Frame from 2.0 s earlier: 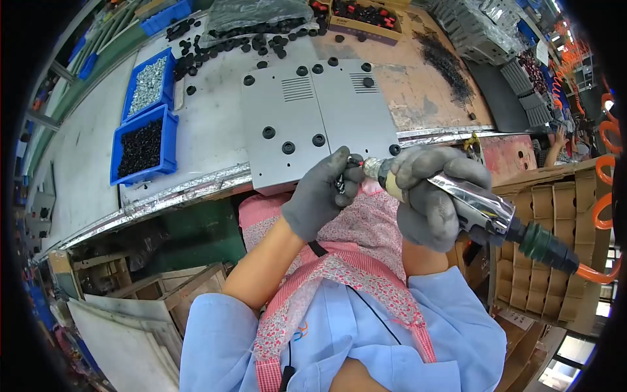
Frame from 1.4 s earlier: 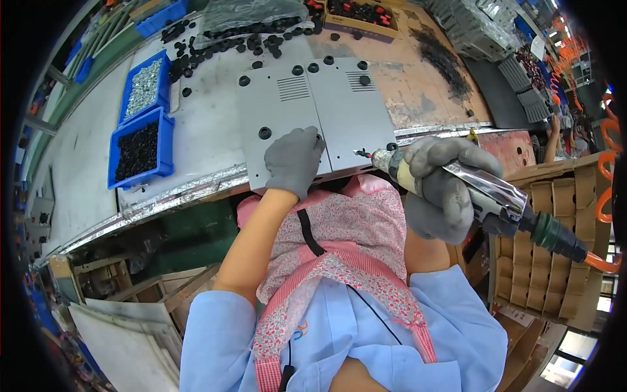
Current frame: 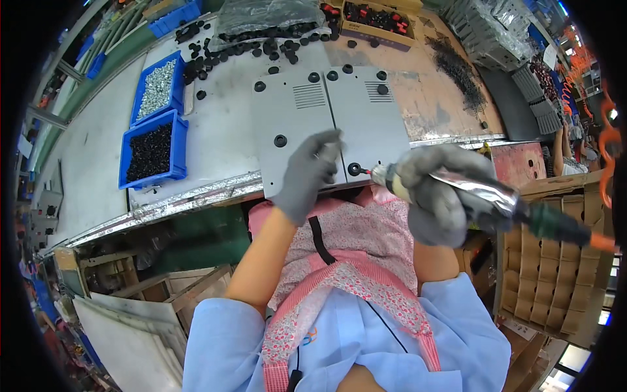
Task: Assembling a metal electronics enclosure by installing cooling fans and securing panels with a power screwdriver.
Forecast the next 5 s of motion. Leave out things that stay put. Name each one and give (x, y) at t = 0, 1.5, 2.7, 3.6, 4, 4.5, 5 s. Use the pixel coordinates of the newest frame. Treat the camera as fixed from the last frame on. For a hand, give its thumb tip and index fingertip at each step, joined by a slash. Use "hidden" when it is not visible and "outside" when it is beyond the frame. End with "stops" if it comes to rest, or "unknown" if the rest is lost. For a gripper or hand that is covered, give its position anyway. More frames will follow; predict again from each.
pneumatic screwdriver: (475, 199) (466, 234) (420, 158) (395, 132) (474, 192) (458, 204) (454, 217)
black rubber foot: (300, 157) (300, 157) (339, 171) (340, 168) (409, 154) stops
handful of small screws: hidden (333, 204) hidden hidden (292, 156) (328, 188) (333, 191)
left hand: (341, 143)/(339, 142) (341, 173)/(352, 188) (343, 179)/(335, 170) (342, 179)/(334, 170) (270, 128)/(299, 125) (323, 170)/(344, 160) (325, 170)/(346, 157)
right hand: (446, 195)/(462, 155) (440, 254)/(458, 193) (365, 162)/(372, 133) (345, 155)/(345, 129) (449, 194)/(454, 140) (409, 203)/(436, 160) (418, 220)/(426, 172)

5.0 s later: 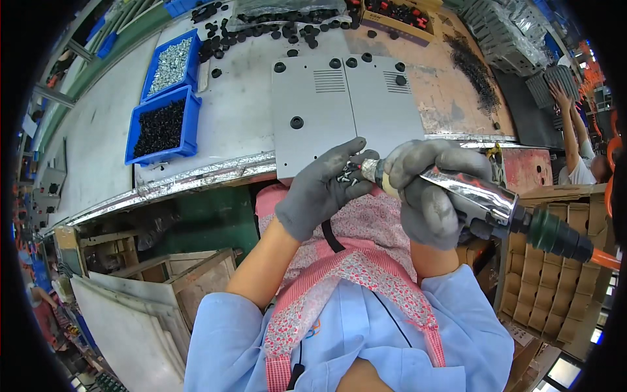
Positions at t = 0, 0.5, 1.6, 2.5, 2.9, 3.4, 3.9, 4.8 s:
pneumatic screwdriver: (475, 201) (487, 205) (348, 117) (393, 180) (465, 218) (453, 217) (410, 214) (421, 245)
black rubber foot: (296, 122) (296, 122) (283, 165) hidden hidden (382, 153) stops
handful of small screws: (348, 175) hidden hidden hidden hidden hidden hidden (390, 192)
left hand: (342, 153)/(362, 143) (324, 137)/(308, 124) (294, 173)/(288, 158) (295, 177)/(292, 163) (370, 161)/(367, 144) (374, 162)/(406, 181) (386, 172)/(390, 189) (394, 174)/(405, 178)
right hand: (440, 202)/(450, 156) (462, 219)/(475, 161) (283, 147)/(281, 118) (333, 186)/(343, 163) (406, 196)/(429, 170) (430, 209)/(439, 179) (418, 252)/(439, 231) (418, 265)/(426, 241)

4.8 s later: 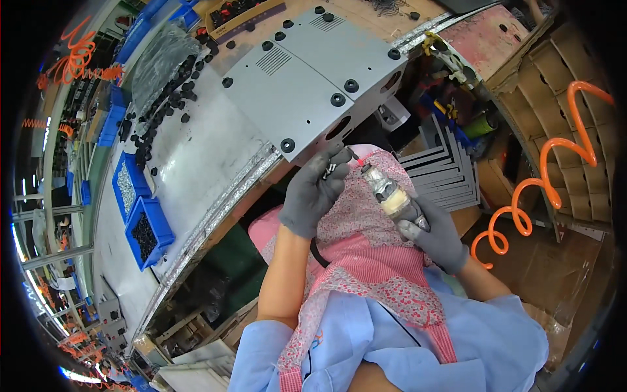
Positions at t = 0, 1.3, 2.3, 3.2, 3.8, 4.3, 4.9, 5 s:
pneumatic screwdriver: (397, 204) (389, 215) (403, 151) (402, 151) (372, 208) (365, 211) (354, 203) (352, 203)
handful of small screws: (328, 171) hidden (337, 190) (316, 192) (313, 189) hidden hidden hidden
left hand: (318, 153)/(337, 147) (324, 149)/(344, 152) (332, 169)/(344, 168) (307, 167)/(324, 171) (305, 161)/(316, 164) (308, 164)/(326, 162) (290, 157)/(321, 155) (291, 158)/(318, 155)
right hand: (402, 230)/(404, 195) (399, 236)/(390, 213) (402, 164)/(408, 138) (406, 168)/(410, 138) (377, 230)/(376, 189) (369, 224)/(369, 195) (354, 218)/(361, 189) (350, 219)/(359, 190)

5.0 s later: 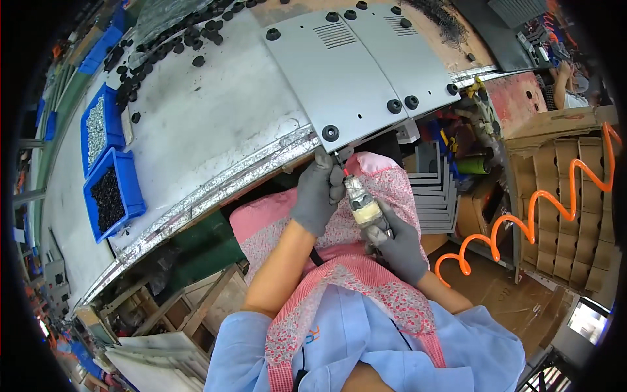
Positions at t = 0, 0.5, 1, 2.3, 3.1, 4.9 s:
pneumatic screwdriver: (368, 214) (367, 212) (404, 212) (411, 190) (441, 159) (494, 86)
left hand: (322, 150)/(346, 155) (326, 151)/(325, 161) (314, 149)/(335, 151) (348, 109)/(341, 106) (348, 110)/(342, 106) (110, 153)/(99, 142)
right hand: (368, 231)/(375, 201) (363, 228)/(374, 194) (394, 222)/(404, 190) (394, 200)/(413, 171) (426, 169)/(442, 148) (383, 99)/(380, 75)

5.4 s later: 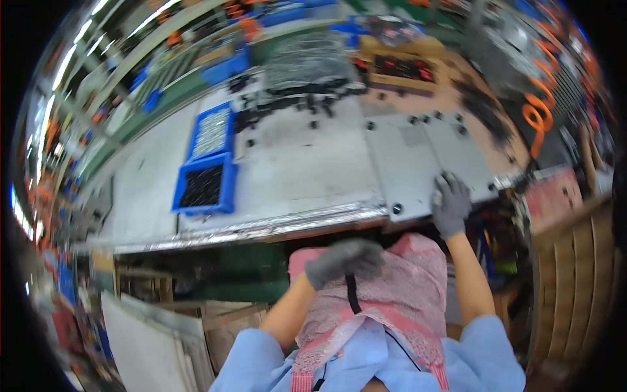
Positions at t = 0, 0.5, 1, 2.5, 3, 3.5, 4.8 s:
gray metal enclosure: (402, 167) (402, 167) (371, 132) (349, 134) (345, 138) stops
gray metal enclosure: (458, 157) (458, 157) (466, 133) (424, 138) stops
left hand: (349, 239)/(369, 241) (391, 243)/(393, 234) (353, 166)/(350, 154) (373, 149)/(355, 142) (368, 150)/(351, 139) (377, 152)/(357, 142) (433, 232)/(438, 192)
right hand: (438, 194)/(440, 177) (475, 194)/(470, 194) (440, 139)/(441, 141) unknown

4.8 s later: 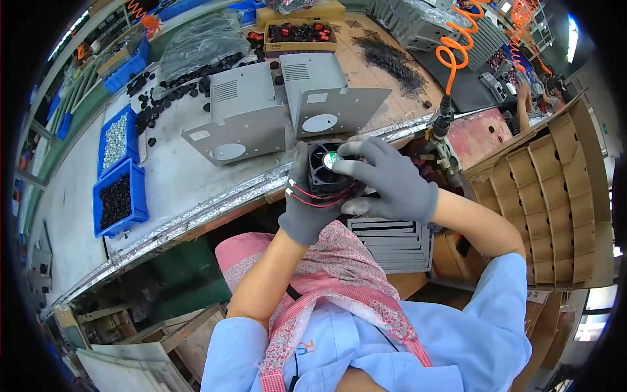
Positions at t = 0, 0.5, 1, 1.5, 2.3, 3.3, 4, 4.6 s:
gray metal enclosure: (240, 118) (240, 118) (240, 118) (240, 118) (240, 118) (244, 119) (235, 127) (232, 131)
black cooling fan: (331, 165) (350, 135) (345, 81) (320, 123) stops
black cooling fan: (325, 184) (304, 169) (273, 191) (250, 187) (242, 92) (232, 150) (232, 164) (225, 175)
left hand: (343, 186)/(342, 143) (328, 169)/(309, 138) (246, 171)/(276, 166) (215, 169)/(253, 156) (200, 152)/(215, 132) (241, 161)/(233, 140) (237, 174)/(221, 157) (233, 184)/(217, 160)
right hand: (352, 205)/(340, 164) (384, 155)/(380, 138) (359, 90)/(352, 77) (339, 73)/(322, 69) (262, 95)/(243, 85) (248, 107)/(231, 111) (401, 109)/(416, 98) (398, 89)/(421, 86)

